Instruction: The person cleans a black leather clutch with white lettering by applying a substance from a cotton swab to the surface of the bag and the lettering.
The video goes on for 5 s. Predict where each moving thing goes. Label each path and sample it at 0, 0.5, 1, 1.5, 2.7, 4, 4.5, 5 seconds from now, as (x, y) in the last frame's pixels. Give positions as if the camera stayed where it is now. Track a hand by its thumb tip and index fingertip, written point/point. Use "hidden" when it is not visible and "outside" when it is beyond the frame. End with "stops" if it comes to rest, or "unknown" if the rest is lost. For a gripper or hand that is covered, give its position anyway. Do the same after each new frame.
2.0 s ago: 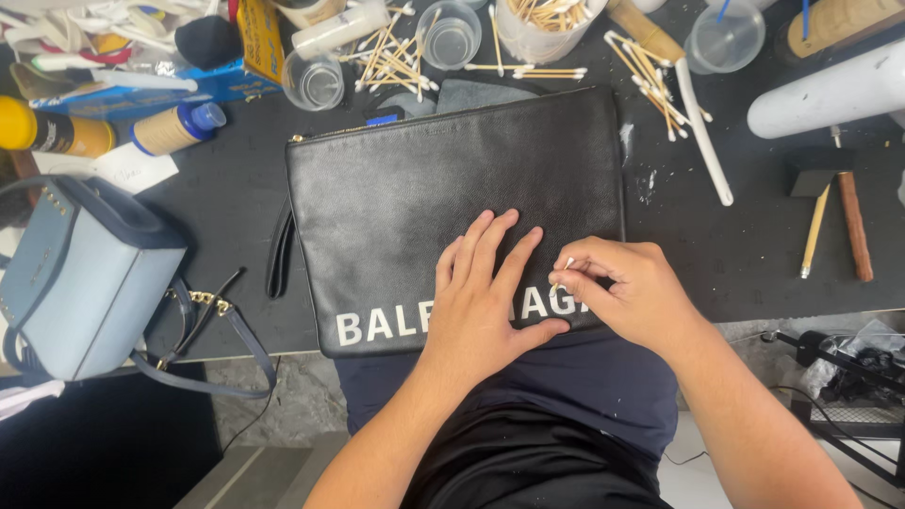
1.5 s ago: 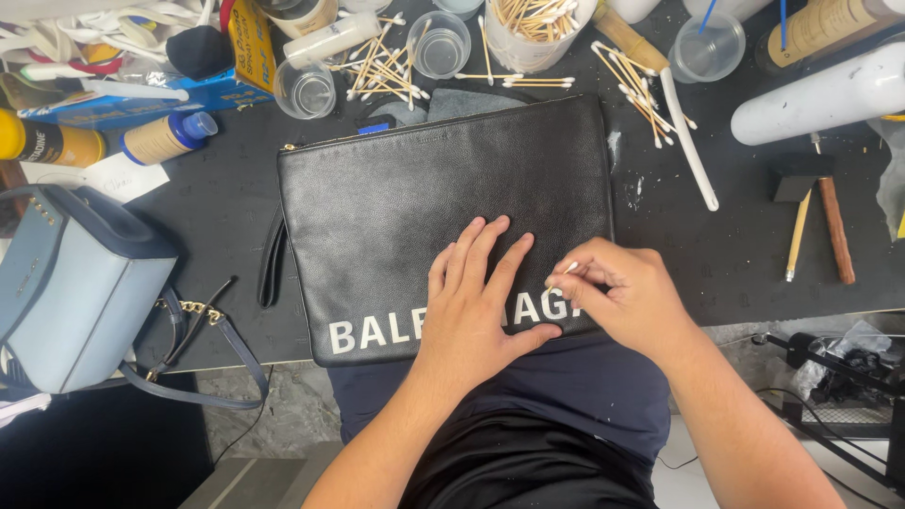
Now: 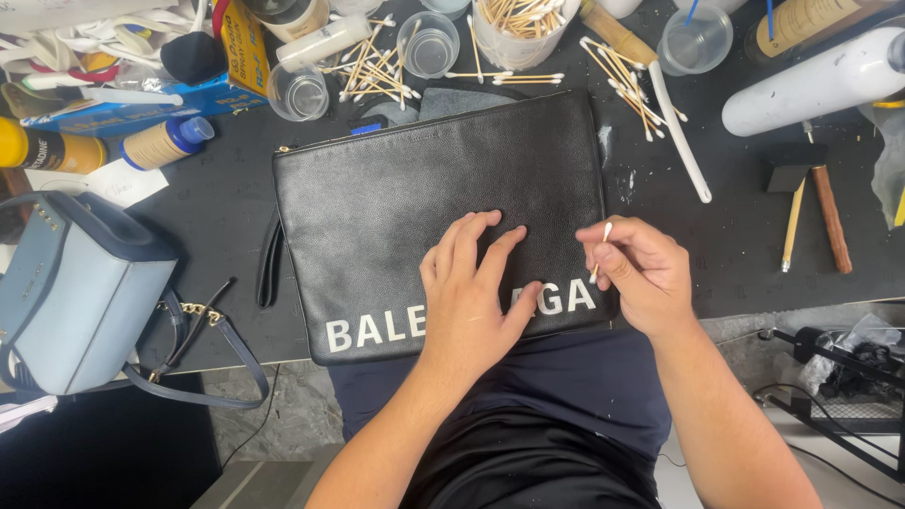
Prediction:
double-tipped cotton swab: (601, 252) (602, 255) (598, 254) (541, 238) (398, 155) (589, 303) (584, 305) (580, 306)
left hand: (535, 290)/(519, 232) (540, 299)/(521, 229) (541, 299)/(524, 228) (349, 263)/(341, 245) (230, 240)/(231, 240) (572, 333)/(529, 236) stops
right hand: (600, 248)/(585, 234) (600, 251)/(584, 242) (597, 250)/(581, 240) (540, 245)/(540, 240) (414, 155)/(414, 155) (581, 305)/(601, 307) (578, 308)/(597, 310) (574, 312)/(589, 309)

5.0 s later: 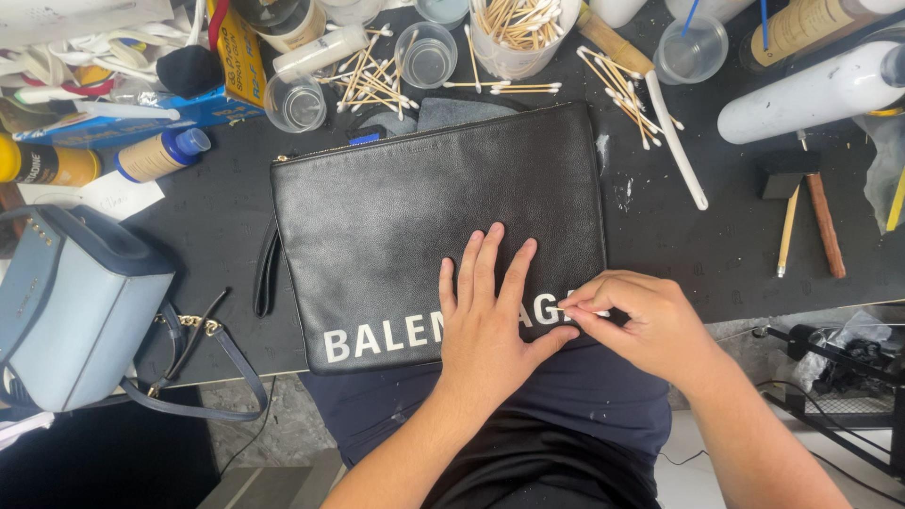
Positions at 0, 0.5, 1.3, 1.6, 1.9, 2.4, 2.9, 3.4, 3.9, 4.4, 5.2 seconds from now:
double-tipped cotton swab: (583, 311) (581, 309) (578, 310) (580, 311) (583, 309) (578, 307) (580, 306) (579, 305) (584, 304) (417, 177) (300, 104)
left hand: (575, 337)/(529, 243) (574, 336)/(528, 242) (576, 333)/(528, 242) (572, 336)/(526, 243) (574, 337)/(526, 244) (571, 336)/(525, 245) (573, 337)/(526, 245) (573, 338)/(527, 245) (577, 337)/(528, 244) (395, 271)/(362, 239) (264, 263)/(248, 238)
right hand: (576, 317)/(592, 314) (574, 313)/(595, 312) (574, 318)/(590, 315) (577, 315)/(590, 312) (580, 309)/(591, 309) (576, 311)/(581, 303) (578, 311)/(588, 308) (580, 307)/(588, 304) (580, 309)/(588, 306) (417, 185)/(427, 179) (283, 105)/(308, 96)

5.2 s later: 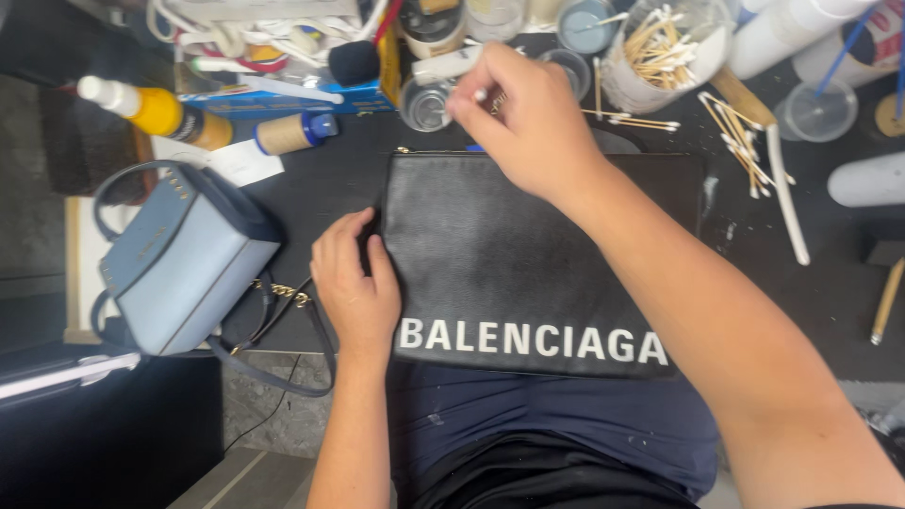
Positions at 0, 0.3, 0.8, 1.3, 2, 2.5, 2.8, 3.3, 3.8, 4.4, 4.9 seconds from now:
double-tipped cotton swab: (464, 102) (651, 299) (649, 326) (643, 331) (650, 331) (650, 332) (648, 339) (648, 340) (641, 338) (649, 327) (645, 329)
left hand: (375, 242)/(368, 215) (410, 241)/(404, 222) (650, 381)/(628, 286) (645, 369)/(630, 284) (646, 372)/(615, 271) (647, 375)/(615, 271) (647, 375)/(610, 271) stops
right hand: (449, 100)/(472, 96) (649, 299)/(649, 291) (648, 328)/(648, 323) stops

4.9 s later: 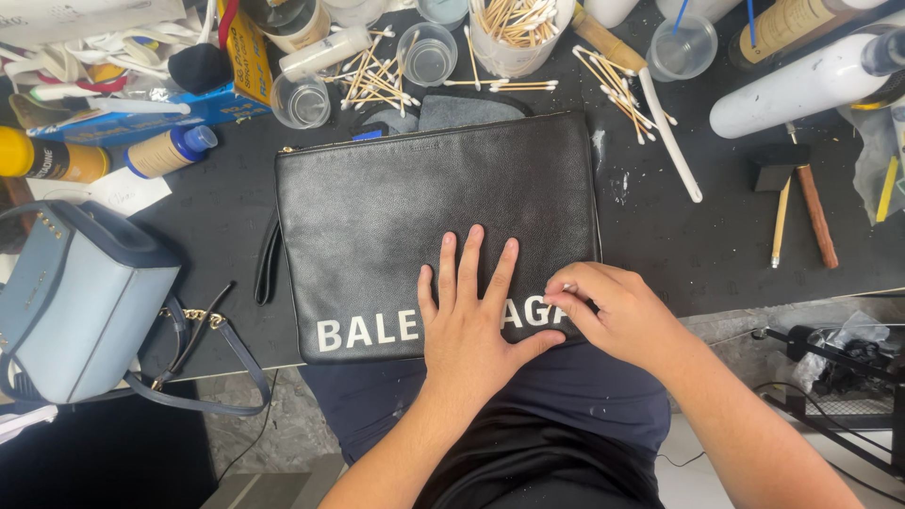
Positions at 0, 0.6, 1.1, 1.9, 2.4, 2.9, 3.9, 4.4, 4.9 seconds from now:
double-tipped cotton swab: (557, 297) (555, 301) (558, 297) (556, 323) (552, 326) (547, 327) (314, 96) (304, 87) (548, 298)
left hand: (563, 341)/(511, 244) (562, 340)/(504, 241) (561, 342)/(503, 241) (560, 341)/(502, 242) (561, 341)/(501, 243) (559, 343)/(500, 242) (476, 304)/(462, 260) (474, 305)/(462, 260) (492, 323)/(476, 259)
right hand: (554, 299)/(555, 294) (553, 301)/(554, 295) (555, 299)/(556, 292) (563, 332)/(558, 320) (564, 334)/(560, 322) (555, 337)/(549, 323) (310, 102)/(324, 93) (294, 79)/(308, 70) (560, 307)/(551, 292)

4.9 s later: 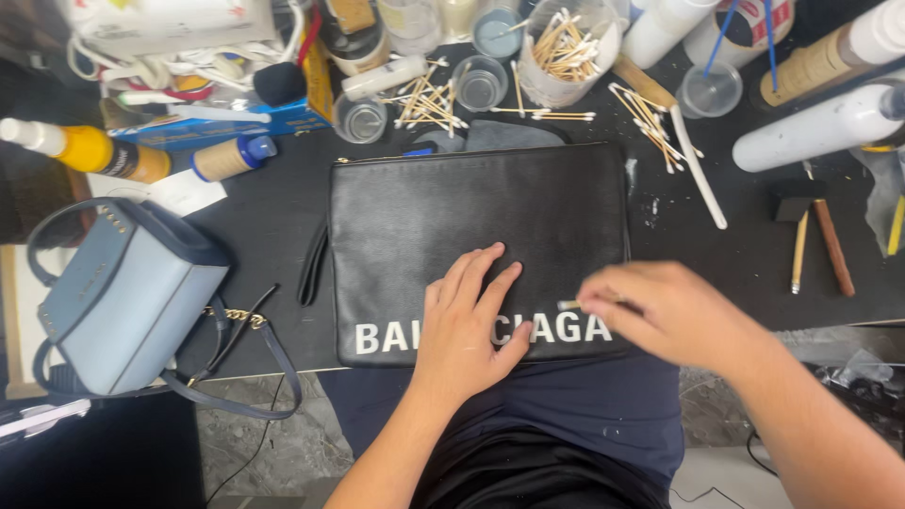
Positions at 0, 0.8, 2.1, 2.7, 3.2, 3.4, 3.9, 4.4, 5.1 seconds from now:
double-tipped cotton swab: (581, 304) (583, 332) (574, 336) (573, 337) (573, 337) (572, 337) (573, 338) (570, 335) (583, 333)
left hand: (527, 326)/(514, 265) (575, 355)/(522, 253) stops
right hand: (593, 312)/(584, 299) (595, 350)/(593, 334) (578, 355)/(584, 343) (576, 350)/(587, 343) (575, 349)/(585, 344) (578, 350)/(592, 349) (582, 349)/(592, 347) (576, 348)/(582, 343) (596, 341)/(594, 331)

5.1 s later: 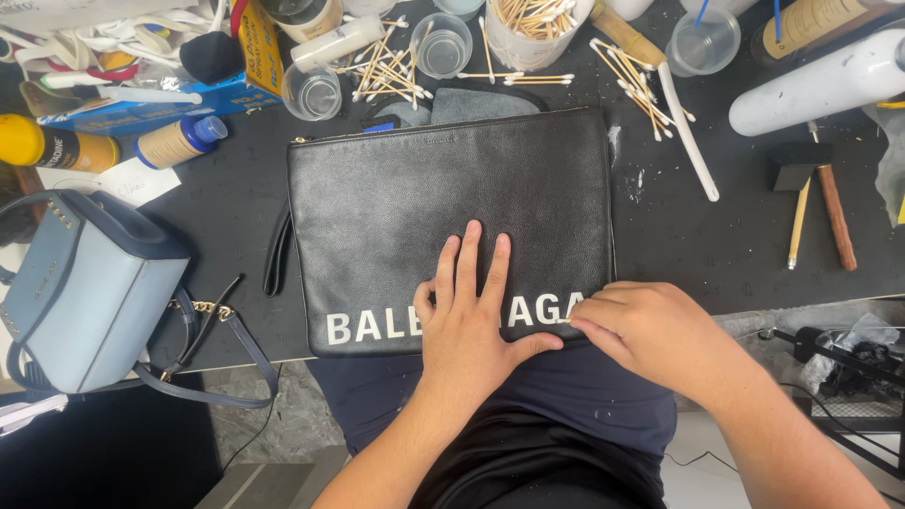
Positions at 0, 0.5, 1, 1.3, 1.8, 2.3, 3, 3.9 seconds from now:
right hand: (581, 330)/(579, 318) (571, 335)/(571, 321) (565, 332)/(571, 327) (567, 329)/(568, 320) (566, 330)/(569, 318) (566, 324)/(569, 315) (567, 328)/(570, 320) (563, 334)/(572, 330)

